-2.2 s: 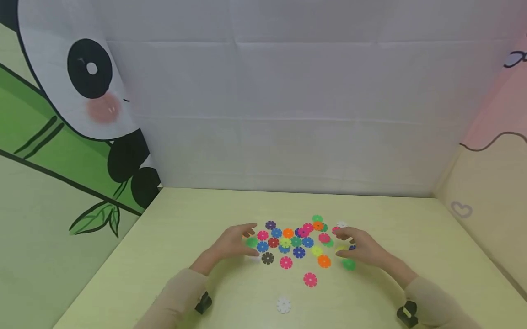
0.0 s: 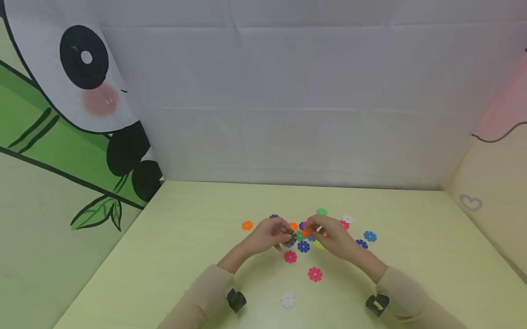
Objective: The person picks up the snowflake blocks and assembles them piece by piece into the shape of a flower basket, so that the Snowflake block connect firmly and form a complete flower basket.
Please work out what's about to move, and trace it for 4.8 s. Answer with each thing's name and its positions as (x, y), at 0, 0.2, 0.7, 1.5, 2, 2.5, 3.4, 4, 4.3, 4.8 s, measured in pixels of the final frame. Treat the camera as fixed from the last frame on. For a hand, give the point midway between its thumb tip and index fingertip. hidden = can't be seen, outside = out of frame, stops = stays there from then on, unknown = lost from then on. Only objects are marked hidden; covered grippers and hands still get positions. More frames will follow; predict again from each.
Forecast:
orange snowflake block: (306, 232) (302, 231) (301, 232) (299, 240) (290, 238) (288, 238) (297, 231) (297, 229) (300, 229) (301, 226)
yellow snowflake block: (319, 245) (319, 245) (319, 245) (319, 245) (319, 245) (321, 244) (305, 235) stops
right hand: (298, 232) (296, 230) (295, 233) (294, 239) (311, 240) (312, 243) (300, 235) stops

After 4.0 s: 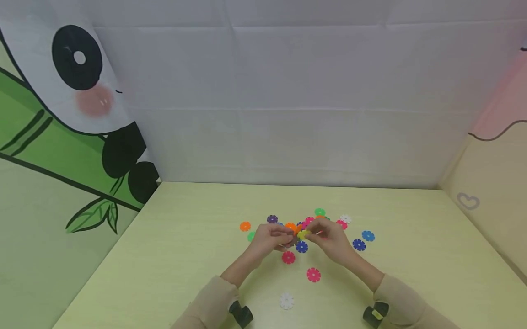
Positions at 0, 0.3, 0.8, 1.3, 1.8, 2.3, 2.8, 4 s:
dark brown snowflake block: (294, 239) (296, 240) (296, 237) (284, 237) (276, 239) (278, 240) (299, 237) (299, 238)
orange snowflake block: (295, 230) (298, 229) (298, 227) (282, 227) (274, 228) (275, 230) (295, 226) (297, 227)
yellow snowflake block: (302, 235) (302, 234) (302, 232) (287, 232) (280, 231) (282, 233) (303, 228) (304, 229)
green snowflake block: (353, 259) (353, 259) (353, 259) (353, 259) (353, 258) (351, 257) (310, 235) (306, 236)
left hand: (286, 234) (286, 233) (286, 234) (274, 233) (265, 235) (269, 236) (287, 234) (289, 234)
right hand: (298, 234) (298, 234) (297, 233) (331, 246) (342, 257) (342, 257) (305, 238) (301, 236)

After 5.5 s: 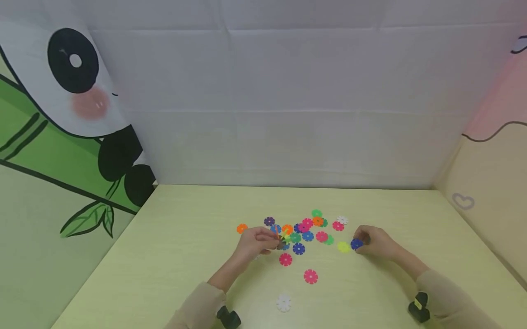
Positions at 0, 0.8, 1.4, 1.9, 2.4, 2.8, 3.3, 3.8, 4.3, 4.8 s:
dark brown snowflake block: (281, 242) (294, 231) (295, 229) (288, 229) (283, 232) (286, 229) (293, 224) (295, 218) stops
orange snowflake block: (278, 232) (289, 221) (289, 220) (281, 220) (277, 224) (279, 222) (285, 216) stops
yellow snowflake block: (285, 236) (298, 222) (297, 222) hidden hidden hidden hidden hidden hidden (293, 212)
green snowflake block: hidden (303, 226) (303, 225) (296, 224) (291, 226) (294, 225) (300, 219) (301, 210) stops
dark blue snowflake block: (357, 244) (309, 232) (302, 231) (297, 230) (293, 234) (295, 232) (302, 227) (305, 216) stops
yellow snowflake block: (343, 247) (343, 247) (343, 247) (343, 247) (343, 247) (345, 246) (316, 234) (305, 223) stops
left hand: (271, 238) (285, 228) (286, 228) (278, 228) (273, 230) (276, 230) (282, 223) (286, 217) stops
right hand: (346, 245) (304, 234) (296, 234) (314, 232) (335, 244) (337, 245) (309, 236) (300, 226) stops

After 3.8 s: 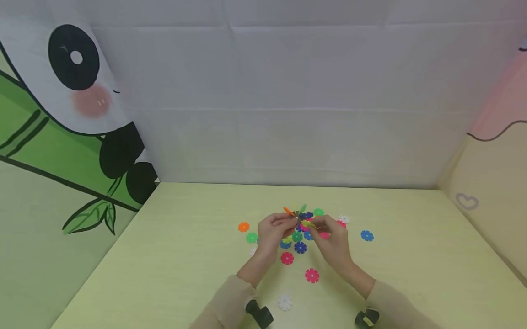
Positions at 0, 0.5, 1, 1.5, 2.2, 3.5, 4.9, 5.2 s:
dark brown snowflake block: (296, 218) (296, 217) (297, 218) (304, 221) (289, 237) (296, 224) (295, 235) (287, 236)
orange snowflake block: (287, 211) (287, 212) (287, 214) (294, 224) hidden hidden (289, 244) (281, 245)
yellow snowflake block: hidden hidden (294, 211) (295, 216) (280, 232) (284, 223) hidden hidden
green snowflake block: (302, 209) (301, 208) (301, 211) (303, 212) (282, 227) (288, 217) (285, 230) (276, 231)
dark blue snowflake block: (306, 216) (306, 215) (307, 217) (311, 216) (293, 227) (296, 214) (290, 224) (281, 226)
yellow snowflake block: (306, 223) (304, 221) (304, 223) (313, 221) (298, 232) hidden (300, 226) hidden
light blue snowflake block: (367, 236) (367, 236) (367, 236) (367, 236) hidden (316, 230) (306, 232) (305, 231)
left hand: (287, 216) (285, 216) (287, 219) (283, 221) (278, 229) (282, 219) (285, 225) (278, 228)
right hand: (301, 225) (299, 224) (299, 226) (307, 223) (323, 224) (310, 230) (306, 227) (321, 228)

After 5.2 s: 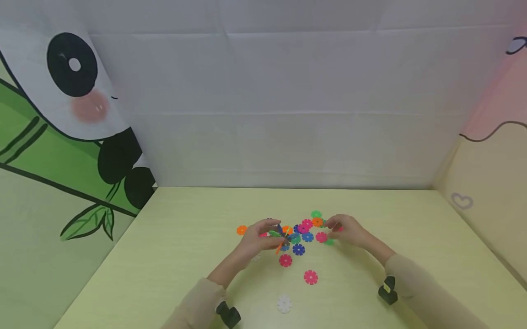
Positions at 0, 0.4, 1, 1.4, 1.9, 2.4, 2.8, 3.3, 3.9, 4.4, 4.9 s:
dark brown snowflake block: (285, 239) (284, 238) (289, 232) (293, 231) (293, 231) (283, 230) (281, 233) (283, 236) (287, 224) stops
orange snowflake block: (279, 248) (279, 248) (284, 242) (289, 242) hidden hidden hidden hidden (287, 235) stops
dark blue snowflake block: (279, 228) (279, 228) (282, 223) (286, 222) (287, 224) (276, 223) (274, 225) (276, 227) (279, 218) stops
light blue snowflake block: (302, 233) (301, 231) (298, 228) (300, 226) (301, 228) (292, 226) (290, 228) (293, 230) (294, 218) stops
pink snowflake block: (321, 237) (321, 236) (309, 227) (304, 232) (300, 234) (293, 232) (291, 235) (293, 238) (296, 224) stops
light green snowflake block: (329, 241) (329, 241) (329, 241) (329, 241) (329, 241) (329, 241) (329, 241) (327, 239) (302, 231) (298, 229) (295, 230)
left hand: (276, 231) (275, 230) (278, 223) (281, 222) (282, 224) (271, 225) (270, 227) (271, 228) (274, 219) stops
right hand: (318, 230) (312, 236) (305, 228) (298, 233) (295, 235) (320, 230) (320, 237) (319, 237) (295, 232) (292, 231) (289, 232)

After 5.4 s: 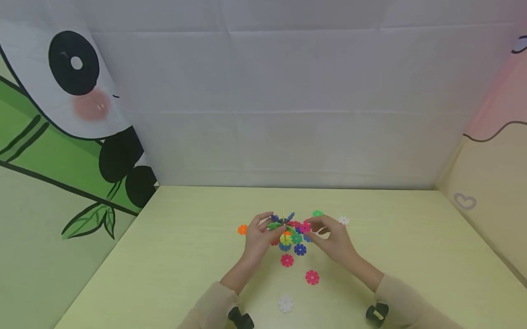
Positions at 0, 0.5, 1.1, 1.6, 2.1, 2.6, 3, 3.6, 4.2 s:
dark brown snowflake block: (284, 224) (280, 232) (282, 235) (287, 235) (291, 234) (292, 234) (291, 233) (291, 234) (285, 236)
orange snowflake block: (287, 234) hidden hidden hidden (288, 246) (286, 246) (284, 246) (281, 247) (277, 248)
dark blue snowflake block: (275, 218) (273, 224) (276, 227) (279, 228) (286, 226) (286, 225) (285, 226) hidden hidden
light blue snowflake block: (290, 218) (288, 226) (291, 230) (296, 232) (300, 230) hidden hidden hidden hidden
pink snowflake block: (294, 224) (290, 234) (292, 238) (296, 239) (302, 238) (301, 241) (299, 239) hidden hidden
light green snowflake block: (291, 230) (287, 239) (289, 244) (291, 245) (297, 243) (296, 246) (293, 245) hidden hidden
white snowflake block: (344, 221) (344, 221) (344, 219) (345, 221) (313, 223) (308, 226) (306, 224) (307, 222) (310, 224)
left hand: (272, 219) (269, 226) (271, 229) (275, 229) (281, 227) (283, 226) (281, 225) (281, 225) (276, 226)
right hand: (299, 228) (332, 225) (334, 220) (335, 221) (304, 222) (298, 225) stops

